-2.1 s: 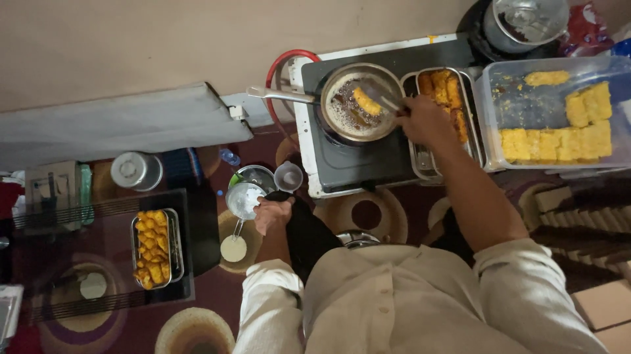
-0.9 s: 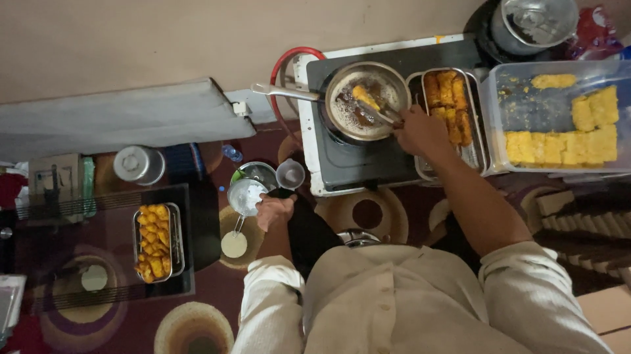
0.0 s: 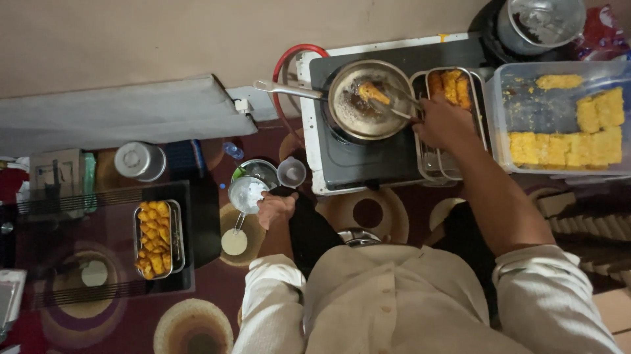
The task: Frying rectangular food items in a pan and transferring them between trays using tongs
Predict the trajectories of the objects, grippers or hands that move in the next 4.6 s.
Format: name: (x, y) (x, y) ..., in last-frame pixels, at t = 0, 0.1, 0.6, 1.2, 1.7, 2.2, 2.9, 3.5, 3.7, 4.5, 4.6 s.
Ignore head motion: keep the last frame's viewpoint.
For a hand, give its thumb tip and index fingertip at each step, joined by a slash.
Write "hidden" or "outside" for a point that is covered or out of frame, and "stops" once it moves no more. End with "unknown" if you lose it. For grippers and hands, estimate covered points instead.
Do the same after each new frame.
metal tongs with black handles: (401, 104) (401, 109) (393, 113) (411, 105) (400, 114) (400, 111) (397, 116) (397, 119) (445, 108) (462, 148) (462, 146)
rectangular yellow breaded food piece: (374, 93) (375, 96) (371, 96) (373, 103) (372, 101) (369, 107) stops
right hand: (416, 128)/(422, 102) (411, 127)/(418, 104) (404, 127)/(408, 111) (421, 127)/(429, 107) (409, 131)/(414, 109) (408, 129)/(416, 114) (407, 136)/(414, 115) (406, 143)/(418, 118) (437, 138)/(457, 123) (459, 163)/(485, 148) (461, 164)/(485, 148)

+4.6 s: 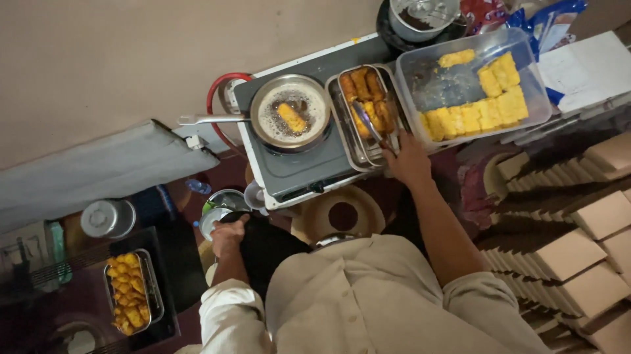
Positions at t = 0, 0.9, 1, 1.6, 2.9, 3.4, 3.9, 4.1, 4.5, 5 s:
left hand: (249, 216)/(221, 228) (242, 232)/(240, 228) (241, 229)/(215, 236) (246, 214)/(218, 226) (348, 237)/(336, 232) (343, 241)/(333, 239) (342, 237)/(333, 233) (342, 236)/(332, 231) (342, 235)/(333, 229) (337, 237)/(332, 233)
right hand: (383, 148)/(402, 128) (354, 240)/(350, 233) (358, 235)/(354, 230) (351, 230)/(346, 222) (354, 233)/(349, 224) (354, 235)/(349, 226) (353, 235)/(350, 225) (353, 234)/(348, 226) (353, 237)/(348, 229) (357, 236)/(352, 226)

